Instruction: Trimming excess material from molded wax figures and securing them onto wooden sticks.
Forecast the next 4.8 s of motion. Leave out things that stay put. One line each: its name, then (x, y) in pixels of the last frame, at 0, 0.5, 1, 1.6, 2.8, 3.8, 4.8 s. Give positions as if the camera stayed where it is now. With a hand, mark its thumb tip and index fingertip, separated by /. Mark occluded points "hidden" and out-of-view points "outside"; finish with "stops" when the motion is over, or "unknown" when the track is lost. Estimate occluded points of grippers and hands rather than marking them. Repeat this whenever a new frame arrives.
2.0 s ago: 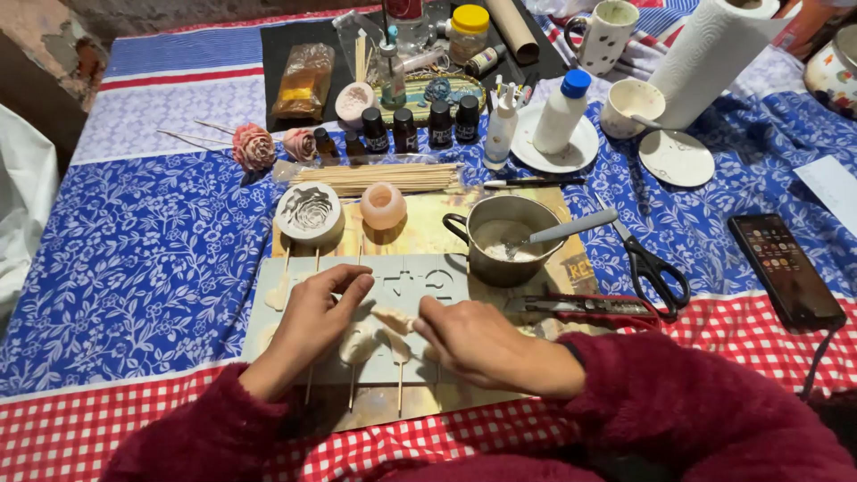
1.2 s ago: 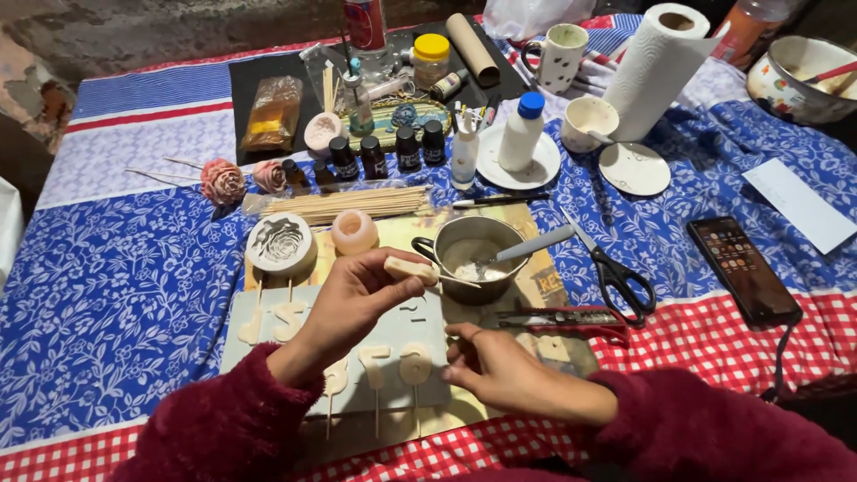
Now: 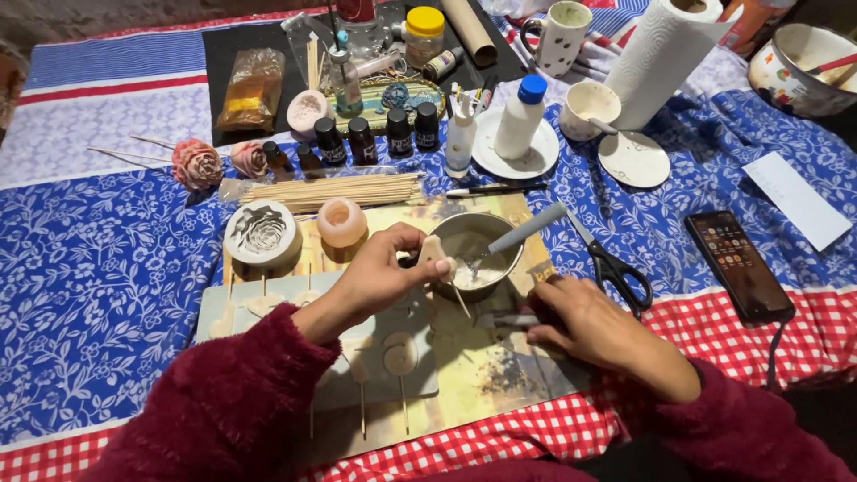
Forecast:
wax number 4 on a wooden stick: (434, 256) (435, 266) (419, 251) (452, 272) (470, 285) stops
red and black utility knife: (525, 320) (585, 301) (581, 240) (490, 229) (485, 246) (484, 248) hidden
left hand: (444, 267)/(439, 261) (444, 274)/(445, 274) (423, 258)/(436, 249) (439, 262)/(455, 255) (454, 276)/(476, 275) (456, 277)/(478, 275) (462, 279)/(483, 278)
right hand: (531, 337)/(536, 304) (583, 329)/(575, 306) (599, 247)/(580, 260) (494, 226)/(508, 243) (495, 334)/(491, 253) (483, 313)/(493, 248) (512, 246)/(517, 241)

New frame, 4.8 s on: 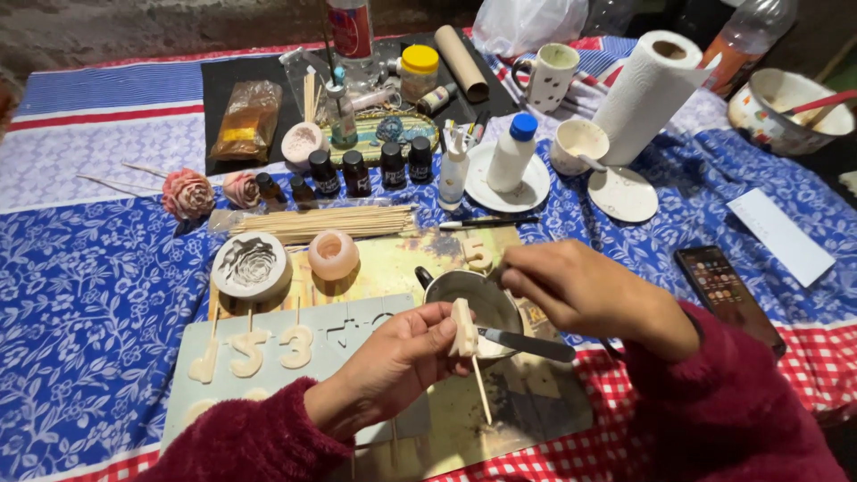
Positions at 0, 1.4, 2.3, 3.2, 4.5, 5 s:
wax number 4 on a wooden stick: (463, 328) (476, 348) (472, 347) (475, 346) (473, 356) (473, 354)
left hand: (452, 320)/(474, 317) (462, 339)/(485, 335) stops
right hand: (503, 287)/(508, 282) (495, 352)/(516, 332) (491, 340)/(516, 329) (497, 337)/(518, 328) (492, 344)/(511, 333) (491, 345)/(514, 336)

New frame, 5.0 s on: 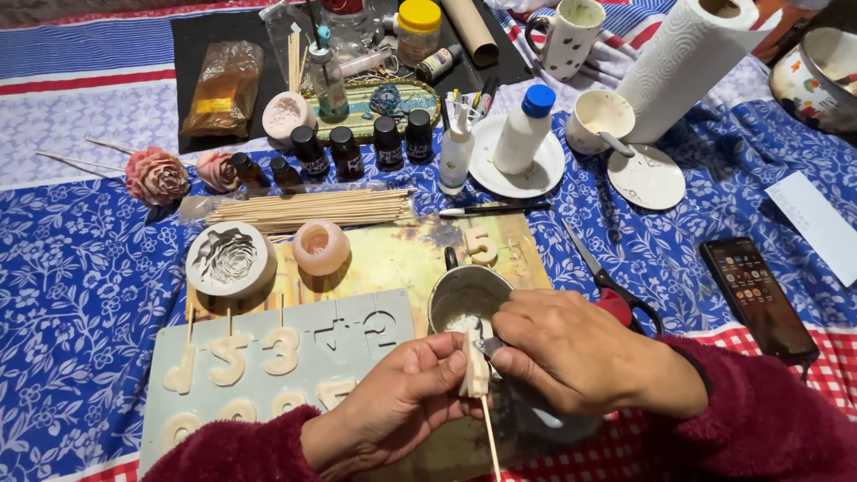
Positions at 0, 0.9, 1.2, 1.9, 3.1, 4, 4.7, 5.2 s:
wax number 4 on a wooden stick: (475, 364) (475, 364) (471, 361) (473, 350) stops
left hand: (462, 354)/(489, 349) (460, 352)/(487, 342) (456, 346)/(484, 334) (460, 340)/(479, 329) (460, 334)/(482, 327) (457, 333)/(473, 323) stops
right hand: (496, 359)/(521, 346) (506, 362)/(530, 352) (510, 374)/(525, 358) (500, 330)/(528, 338) (492, 341)/(517, 346) (504, 359)/(522, 343) stops

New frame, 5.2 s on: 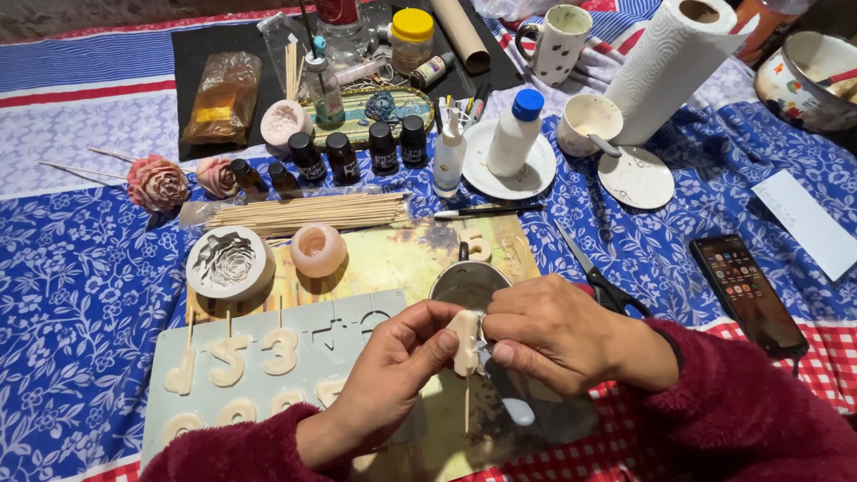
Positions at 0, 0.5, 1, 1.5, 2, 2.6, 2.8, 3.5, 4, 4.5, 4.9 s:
red and black utility knife: (485, 343) (487, 324) (488, 321) (489, 318) (491, 313) (489, 347) (490, 349) (488, 334) (491, 327) (487, 323) (517, 311)
left hand: (452, 331)/(470, 321) (453, 340)/(474, 333) (455, 340)/(474, 338) (457, 342)/(470, 319) (449, 336)/(457, 314) (448, 335)/(467, 315) (449, 336)/(468, 319) (452, 337)/(468, 321) (453, 339)/(453, 316) stops
right hand: (497, 355)/(513, 342) (495, 337)/(517, 329) (501, 306)/(530, 314) (506, 330)/(529, 335) (499, 315)/(517, 334) (491, 361)/(509, 341) (491, 362)/(508, 342) (498, 335)/(521, 344) (499, 322)/(519, 332) (492, 322)/(514, 336) (488, 334)/(492, 340)

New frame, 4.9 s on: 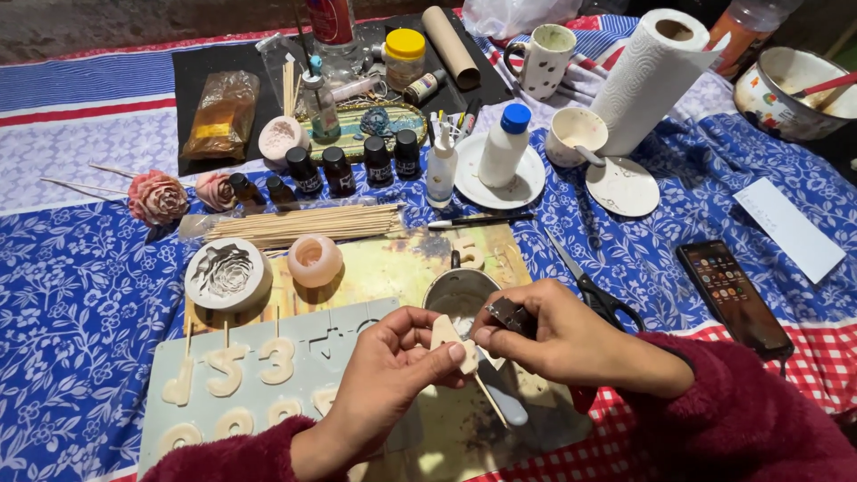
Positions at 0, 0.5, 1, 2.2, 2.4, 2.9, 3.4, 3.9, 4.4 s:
red and black utility knife: (509, 317) (497, 322) (501, 316) (487, 340) (480, 329) (486, 352) (483, 353) (486, 354) (481, 349)
left hand: (454, 347)/(452, 327) (453, 345)/(450, 326) (452, 344)/(450, 323) (448, 349)/(470, 330) (448, 346)/(468, 330) (448, 345)/(471, 335) (453, 348)/(474, 343) stops
right hand: (481, 340)/(485, 346) (475, 340)/(478, 346) (481, 335)/(482, 331) (472, 381)/(477, 356) (486, 342)/(488, 336) (490, 359)/(491, 341) (484, 363)/(494, 350) (492, 357)/(504, 352) (485, 359)/(494, 350)

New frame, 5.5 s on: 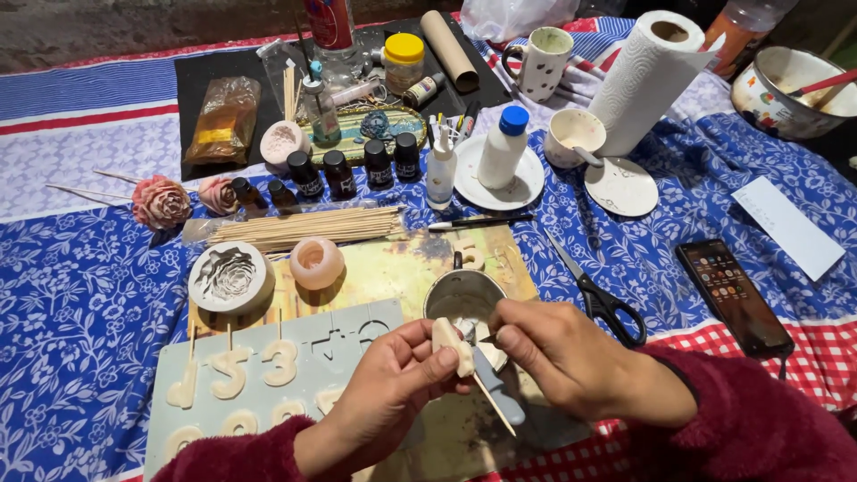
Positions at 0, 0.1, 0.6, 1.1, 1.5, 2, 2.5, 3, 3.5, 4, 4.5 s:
wax number 4 on a wooden stick: (451, 347) (450, 343) (453, 346) (450, 341) (445, 329) (441, 328) (446, 336) (445, 337) (453, 341) (452, 340) (446, 339)
red and black utility knife: (489, 340) (489, 339) (477, 345) (474, 338) (477, 323) (477, 320) (478, 329) stops
left hand: (448, 348)/(466, 333) (447, 346)/(462, 328) (448, 345)/(466, 335) (446, 341)/(461, 329) (444, 336)/(453, 317) (444, 341)/(446, 317) (456, 356)/(448, 330) (451, 354)/(446, 328) (454, 352)/(455, 323) (451, 348)/(456, 324) (447, 346)/(451, 317)
right hand: (500, 338)/(509, 342) (497, 338)/(512, 345) (483, 345)/(508, 351) (477, 344)/(505, 348) (485, 320)/(510, 327) (486, 319)/(510, 327) (487, 325)/(512, 334) (489, 320)/(512, 330) (485, 328)/(509, 341) stops

